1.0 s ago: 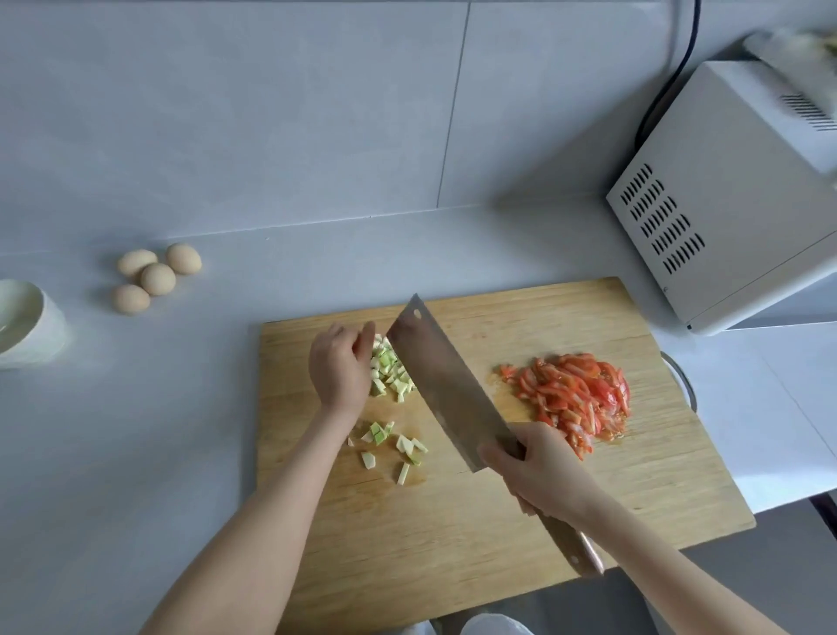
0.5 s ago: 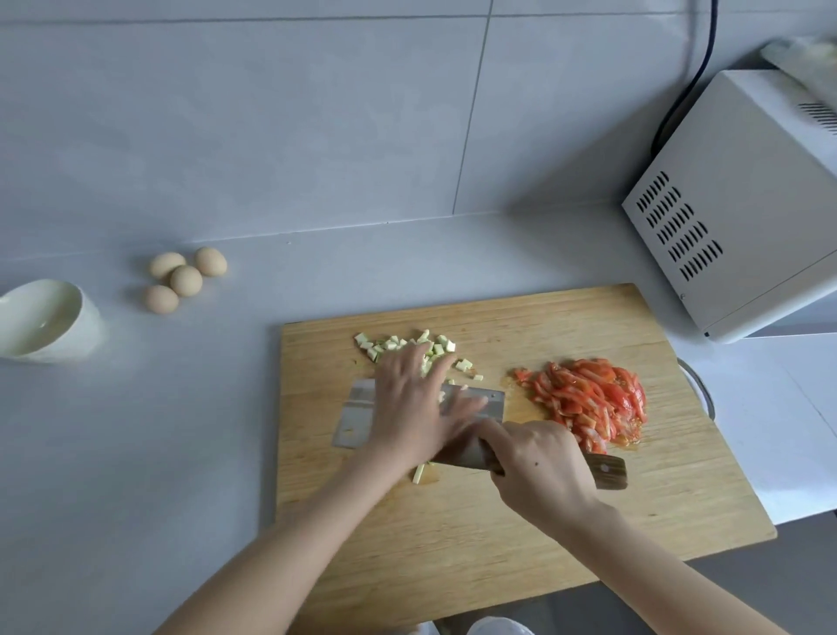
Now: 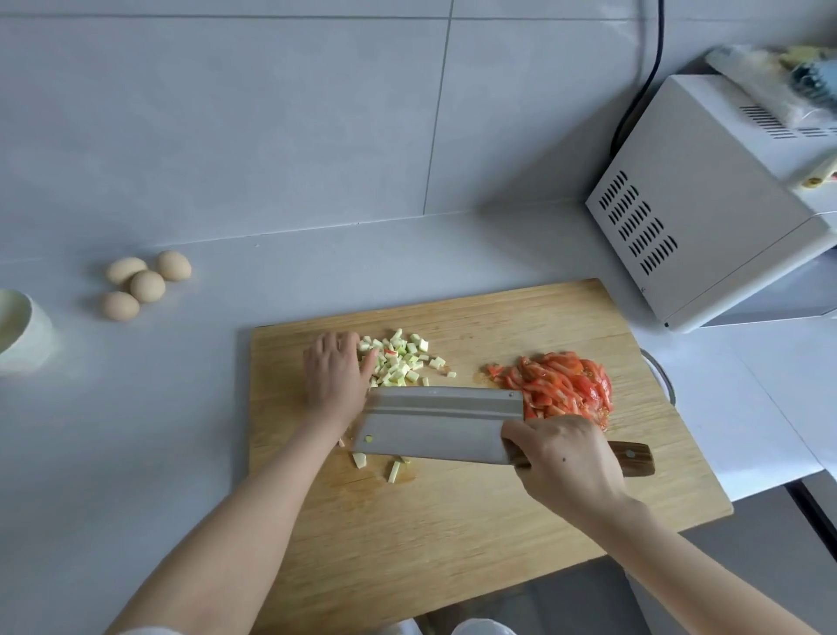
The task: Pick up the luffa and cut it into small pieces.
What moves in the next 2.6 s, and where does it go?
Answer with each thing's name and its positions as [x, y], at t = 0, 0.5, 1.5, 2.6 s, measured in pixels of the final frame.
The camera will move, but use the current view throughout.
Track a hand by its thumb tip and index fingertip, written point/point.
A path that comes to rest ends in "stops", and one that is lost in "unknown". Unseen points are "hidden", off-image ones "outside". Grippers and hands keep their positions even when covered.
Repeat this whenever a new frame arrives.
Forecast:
cleaver with wooden handle: [460, 427] [428, 490] [442, 426] [412, 479]
left hand: [373, 349]/[354, 358] [352, 316]/[355, 356] [342, 446]/[348, 451] [369, 377]/[368, 376]
right hand: [543, 469]/[529, 465] [494, 486]/[477, 483] [510, 397]/[489, 405] [483, 478]/[472, 475]

